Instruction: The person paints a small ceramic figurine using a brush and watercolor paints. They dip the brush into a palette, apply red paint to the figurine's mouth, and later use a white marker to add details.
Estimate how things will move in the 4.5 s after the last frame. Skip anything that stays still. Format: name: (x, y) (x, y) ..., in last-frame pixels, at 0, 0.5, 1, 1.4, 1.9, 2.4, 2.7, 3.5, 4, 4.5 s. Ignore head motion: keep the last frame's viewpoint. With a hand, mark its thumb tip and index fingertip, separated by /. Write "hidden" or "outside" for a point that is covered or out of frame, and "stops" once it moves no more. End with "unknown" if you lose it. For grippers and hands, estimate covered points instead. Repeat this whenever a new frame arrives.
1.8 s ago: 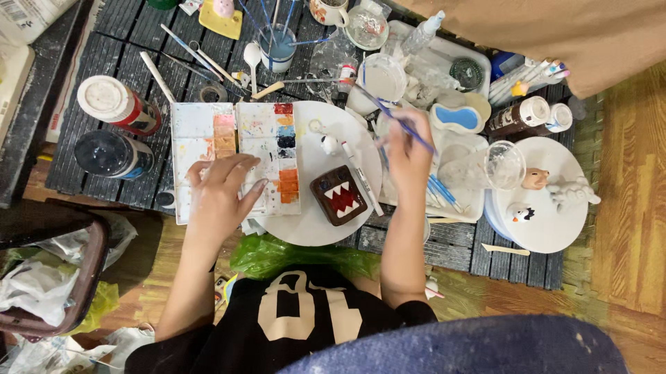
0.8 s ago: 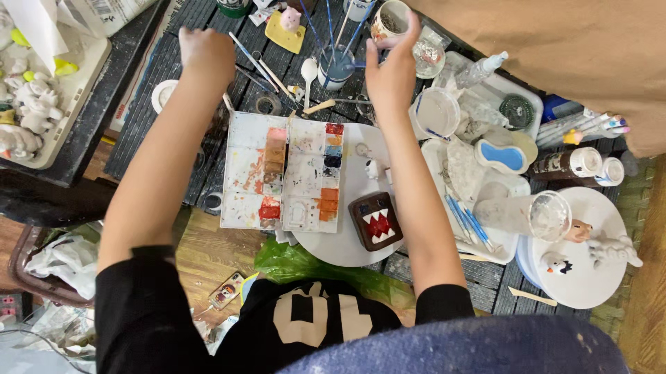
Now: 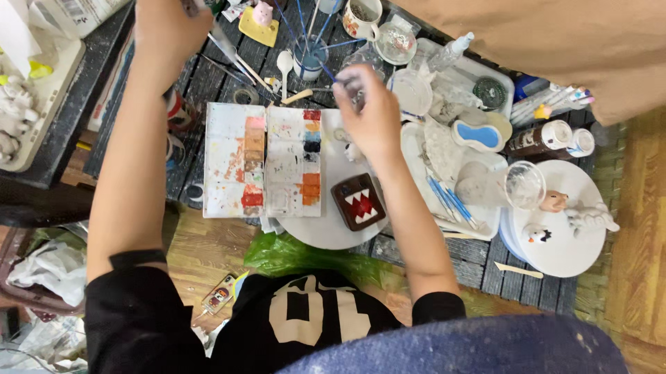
white marker with black tip: (219, 34) (336, 169) (391, 232) (383, 237) (422, 261) (438, 278) (487, 268) (466, 280) (436, 306) (456, 336)
white marker cap: hidden (283, 143) (328, 192) (338, 244) (380, 257) (391, 279) (345, 297) (342, 259) (340, 231) (360, 268)
small white ceramic figurine: (352, 152) (352, 152) (352, 152) (352, 152) (352, 152) (352, 152) (352, 152) (353, 141) (370, 233) (389, 263)
left hand: (204, 17)/(191, 6) (305, 150)/(307, 136) (333, 207)/(332, 193) (351, 245)/(349, 235) (381, 270)/(375, 263) (395, 292)/(377, 284) (354, 272)/(339, 297) (355, 153)/(348, 131) (374, 247)/(349, 233) (390, 279)/(369, 265)
right hand: (334, 90)/(342, 76) (342, 142)/(339, 130) (377, 189)/(374, 179) (377, 208)/(385, 199) (396, 245)/(389, 248) (427, 269)/(412, 268) (520, 259)/(502, 262) (461, 254)/(462, 245) (404, 271)/(407, 264) (418, 305)/(415, 294)

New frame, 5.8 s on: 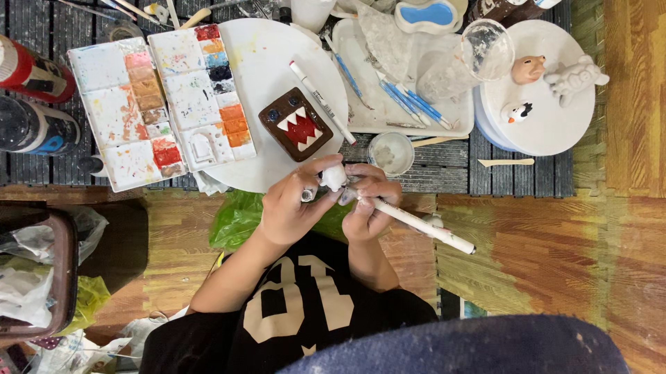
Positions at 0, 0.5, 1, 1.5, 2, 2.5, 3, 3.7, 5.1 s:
white marker with black tip: (414, 221) (415, 221) (416, 224) (416, 226) (418, 229) (416, 229) (414, 239) (425, 229) (429, 247)
white marker cap: (308, 194) (309, 195) (308, 196) (310, 197) (310, 198) (310, 199) (312, 203) (308, 198) (316, 208)
small white ceramic figurine: (333, 177) (333, 177) (333, 179) (333, 180) (333, 180) (333, 180) (334, 180) (336, 180) (343, 189)
left hand: (341, 189)/(312, 187) (340, 190)/(311, 190) (341, 192)/(313, 189) (341, 192)/(312, 191) (341, 193)/(312, 191) (340, 194)/(312, 194) (342, 193)/(313, 195) (344, 194)/(312, 194) (349, 205)/(318, 202)
right hand: (367, 199)/(366, 191) (369, 197)/(367, 190) (368, 201)/(367, 190) (367, 202)/(367, 191) (368, 203)/(369, 191) (367, 203)/(367, 192) (361, 206)/(366, 194) (383, 204)/(384, 197) (379, 217)/(374, 206)

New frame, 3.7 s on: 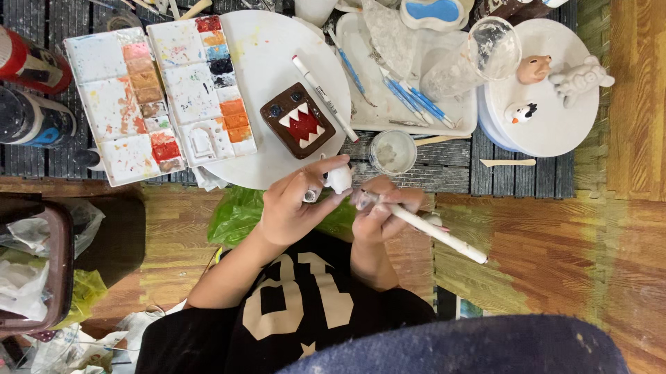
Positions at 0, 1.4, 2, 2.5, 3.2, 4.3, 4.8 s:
white marker with black tip: (428, 228) (431, 247) stops
white marker cap: (310, 195) (317, 206) (317, 207) (317, 206) stops
small white ceramic figurine: (339, 179) (346, 189) stops
left hand: (346, 192)/(314, 191) (351, 203)/(320, 200) stops
right hand: (386, 202)/(386, 195) (382, 215)/(376, 204) stops

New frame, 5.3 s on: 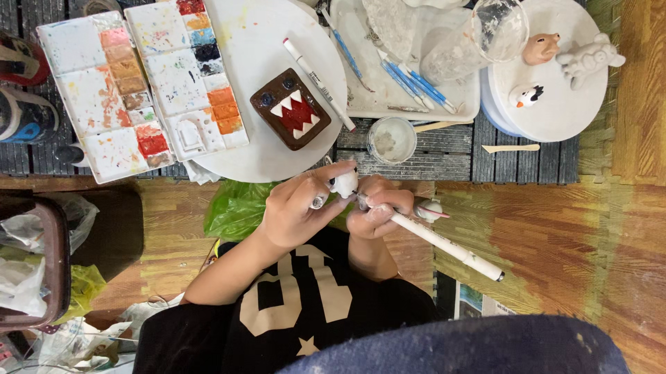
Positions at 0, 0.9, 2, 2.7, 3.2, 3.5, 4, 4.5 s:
white marker with black tip: (435, 239) (447, 211) (396, 191) (391, 174) stops
white marker cap: (317, 202) (310, 195) (277, 163) stops
small white ceramic figurine: (346, 184) (341, 178) (310, 148) stops
left hand: (350, 197)/(320, 196) (348, 191)/(313, 191) (319, 160)/(286, 158) stops
right hand: (385, 206)/(377, 195) (431, 202)/(411, 194) (356, 164)/(354, 160) (352, 147)/(347, 149) stops

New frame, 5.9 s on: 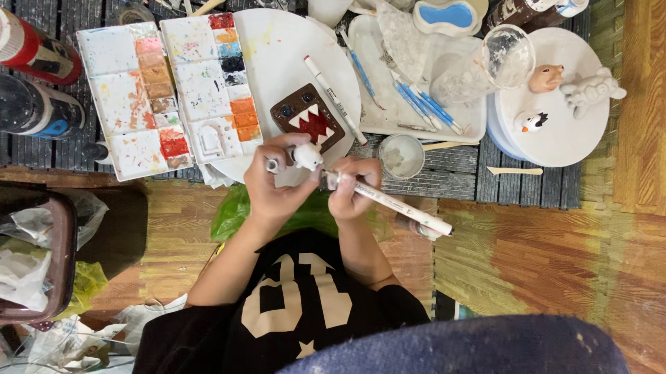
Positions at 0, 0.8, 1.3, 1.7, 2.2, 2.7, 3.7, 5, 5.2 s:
white marker with black tip: (391, 203) (396, 201) (397, 200) (398, 198) (399, 197) (400, 198) (404, 196) (400, 200) (399, 200)
white marker cap: (272, 164) (283, 173) (285, 174) (287, 175) stops
small white ceramic figurine: (307, 156) (315, 161) (317, 162) stops
left hand: (320, 164)/(283, 164) (329, 172)/(293, 169) (328, 173)/(293, 172) (329, 174)/(296, 169) stops
right hand: (347, 175)/(348, 172) (351, 173)/(351, 170) (353, 172)/(353, 170) (354, 171)/(353, 171) (357, 169)/(356, 170) (358, 171)/(357, 172) (365, 172)/(359, 171) (360, 173)/(357, 172) (359, 172)/(357, 172)

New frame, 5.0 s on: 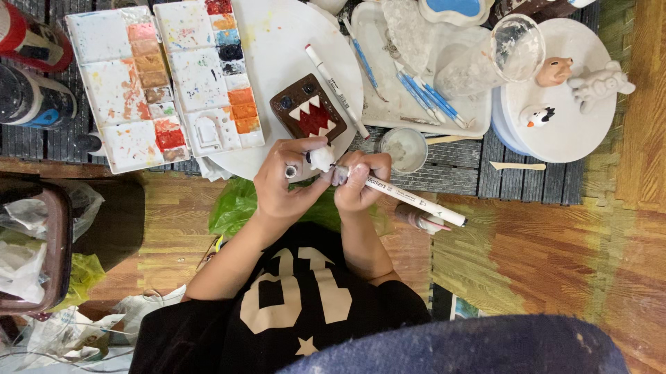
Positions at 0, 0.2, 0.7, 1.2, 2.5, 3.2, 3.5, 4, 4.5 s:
white marker with black tip: (403, 195) (402, 196) (402, 194) (403, 194) (433, 170) (407, 166) (399, 172) (386, 196) (392, 197)
white marker cap: (290, 171) (291, 171) (293, 172) (292, 173) (197, 126) (214, 139) (225, 148) (275, 169) (284, 175)
small white ceramic figurine: (322, 158) (321, 158) (322, 159) (321, 160) (230, 108) (252, 121) (258, 127) (302, 156) (309, 160)
left hand: (333, 168)/(301, 166) (334, 167)/(301, 166) (332, 170)/(300, 166) (331, 169)/(300, 167) (246, 115)/(209, 121) (265, 135)/(228, 135) (273, 136)/(236, 146) (312, 169)/(279, 166) (320, 172)/(288, 169)
right hand: (362, 168)/(359, 167) (361, 167)/(359, 166) (360, 167)/(358, 167) (359, 168)/(357, 167) (408, 125)/(412, 130) (379, 126)/(389, 125) (377, 129)/(389, 125) (352, 168)/(347, 165) (358, 167)/(349, 168)

